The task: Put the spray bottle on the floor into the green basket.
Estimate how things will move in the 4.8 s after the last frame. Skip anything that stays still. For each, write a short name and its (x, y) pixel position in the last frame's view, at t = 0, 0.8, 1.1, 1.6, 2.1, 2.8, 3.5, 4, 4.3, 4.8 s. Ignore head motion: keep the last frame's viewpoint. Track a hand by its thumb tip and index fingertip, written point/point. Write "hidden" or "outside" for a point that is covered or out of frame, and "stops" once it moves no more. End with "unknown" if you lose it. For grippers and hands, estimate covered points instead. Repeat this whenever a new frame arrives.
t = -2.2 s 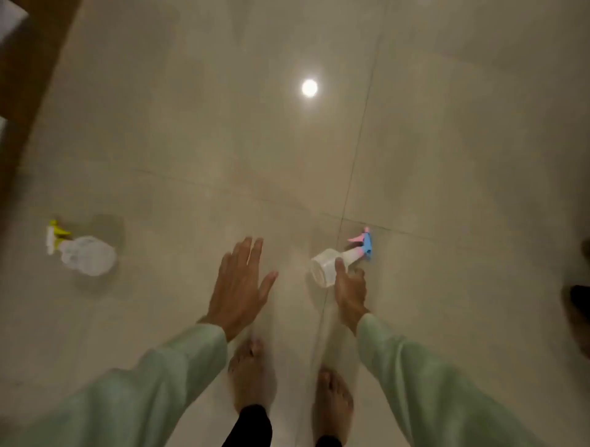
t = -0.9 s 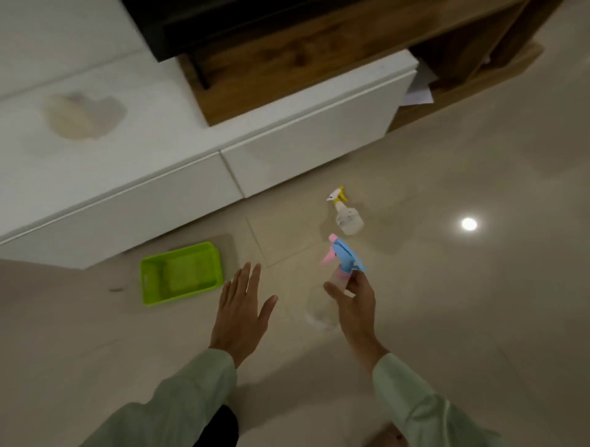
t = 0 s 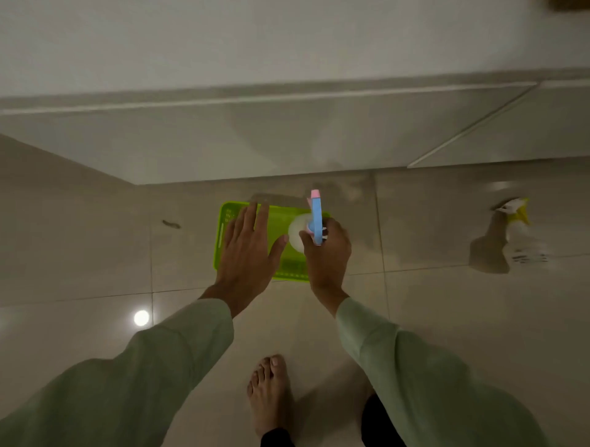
spray bottle with yellow and white trigger: (522, 236) (522, 236) (522, 236) (522, 236) (505, 241) (560, 248) (233, 211) (237, 219) stops
left hand: (284, 234)/(263, 202) (303, 227)/(293, 193) (430, 232)/(425, 189) (565, 229)/(552, 196) (501, 226)/(495, 201) (467, 242)/(443, 197) (199, 218)/(197, 184) (205, 218)/(202, 192) (195, 219)/(198, 188) (128, 56)/outside
right hand: (304, 233)/(310, 229) (329, 253)/(352, 227) (464, 260)/(486, 237) (566, 253)/(588, 241) (501, 239)/(509, 236) (524, 238)/(537, 233) (236, 227)/(241, 206) (241, 235)/(243, 216) (240, 249)/(256, 213) (240, 75)/outside

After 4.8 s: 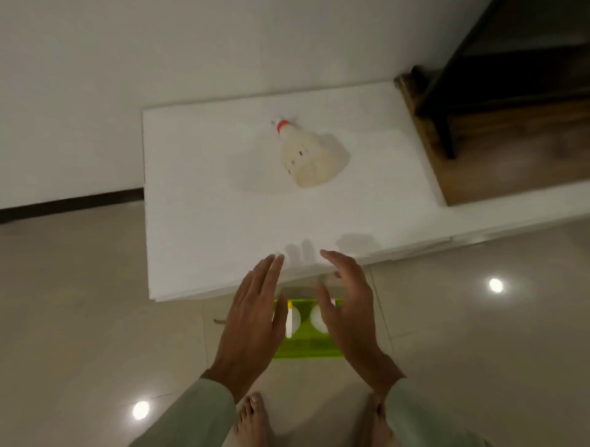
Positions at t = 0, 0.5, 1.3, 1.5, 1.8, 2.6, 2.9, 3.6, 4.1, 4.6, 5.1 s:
spray bottle with white trigger and red collar: (302, 155) (302, 155) (314, 262) (333, 313) (323, 350) (307, 333) stops
left hand: (284, 292)/(279, 254) (256, 170)/(246, 137) (267, 266)/(260, 230) (274, 299)/(269, 263) (279, 329)/(275, 297) (276, 333)/(273, 309) (282, 328)/(279, 307) (290, 317)/(279, 318) (284, 316)/(277, 324) (288, 317)/(277, 320) (275, 341)/(255, 324)
right hand: (320, 283)/(324, 253) (278, 138)/(305, 122) (290, 266)/(308, 241) (319, 310)/(328, 291) (314, 337)/(323, 323) (296, 332)/(307, 330) (298, 338)/(308, 334) (324, 336)/(337, 317) (320, 320)/(328, 313) (321, 330)/(335, 308) (340, 343)/(354, 332)

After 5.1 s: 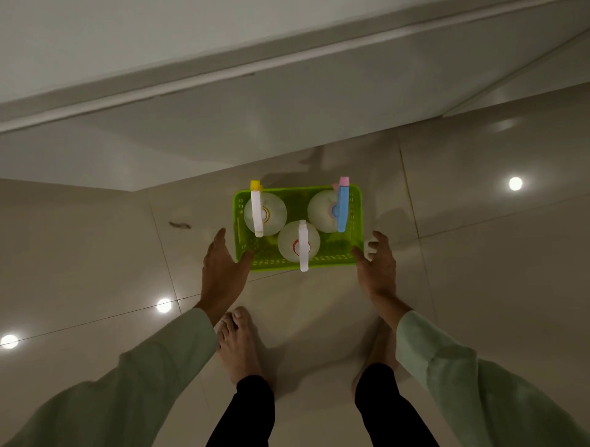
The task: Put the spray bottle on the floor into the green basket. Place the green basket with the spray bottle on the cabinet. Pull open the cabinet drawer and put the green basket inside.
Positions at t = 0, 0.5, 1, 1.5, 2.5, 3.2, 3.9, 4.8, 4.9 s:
spray bottle with blue and pink trigger: (331, 210) (336, 211) (413, 221) outside outside stops
spray bottle with yellow and white trigger: (264, 213) (265, 215) (249, 234) outside outside stops
spray bottle with white trigger and red collar: (300, 242) (302, 247) (346, 329) hidden outside stops
green plastic basket: (299, 228) (300, 232) (342, 286) outside outside stops
white cabinet drawer: (290, 114) (290, 114) (290, 114) (290, 114) (290, 114) (265, 122) (253, 137) hidden hidden
left hand: (254, 249)/(223, 227) (239, 253)/(240, 233) (172, 326)/(187, 273) unknown
right hand: (353, 249)/(373, 233) (364, 252)/(350, 236) (484, 315)/(458, 287) unknown

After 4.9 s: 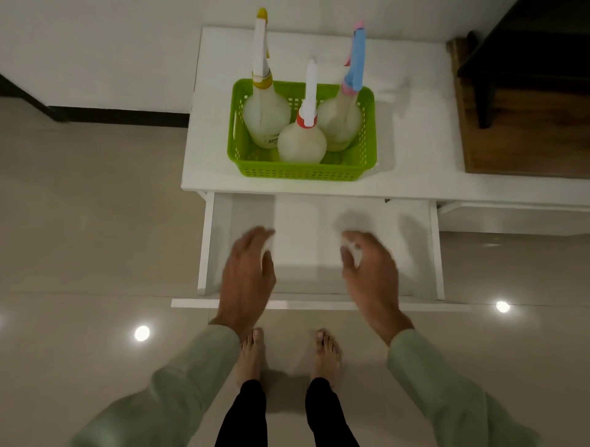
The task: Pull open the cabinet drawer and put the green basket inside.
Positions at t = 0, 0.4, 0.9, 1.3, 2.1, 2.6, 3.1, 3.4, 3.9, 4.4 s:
spray bottle with blue and pink trigger: (342, 109) (342, 109) (355, 117) (386, 193) (351, 240) (339, 241) (343, 240) (343, 240) (343, 240) hidden
spray bottle with yellow and white trigger: (265, 106) (265, 106) (270, 122) (289, 196) (292, 240) (286, 239) (292, 238) (292, 238) (292, 238) hidden
spray bottle with white trigger and red collar: (303, 136) (303, 136) (313, 151) (336, 238) (322, 268) (313, 264) (319, 262) (319, 262) (319, 262) hidden
green plastic basket: (302, 132) (302, 132) (311, 147) (333, 224) (321, 259) (313, 256) (319, 252) (319, 252) (319, 252) hidden
white cabinet drawer: (320, 253) (320, 253) (320, 253) (320, 253) (320, 253) (320, 253) (320, 253) (333, 244) (333, 219) (330, 192)
left hand: (266, 252)/(273, 229) (245, 141)/(222, 117) (239, 156)/(237, 127) (258, 235)/(260, 206) (275, 262)/(271, 252) (269, 263)/(268, 253) (280, 268)/(274, 252) (297, 316)/(304, 297) (291, 256)/(296, 217) (291, 201)/(299, 182)
right hand: (345, 248)/(345, 231) (363, 141)/(385, 125) (385, 158)/(372, 140) (412, 243)/(405, 214) (373, 266)/(369, 256) (362, 264)/(358, 254) (371, 271)/(368, 254) (360, 323)/(350, 306) (356, 259)/(356, 219) (357, 204)/(357, 179)

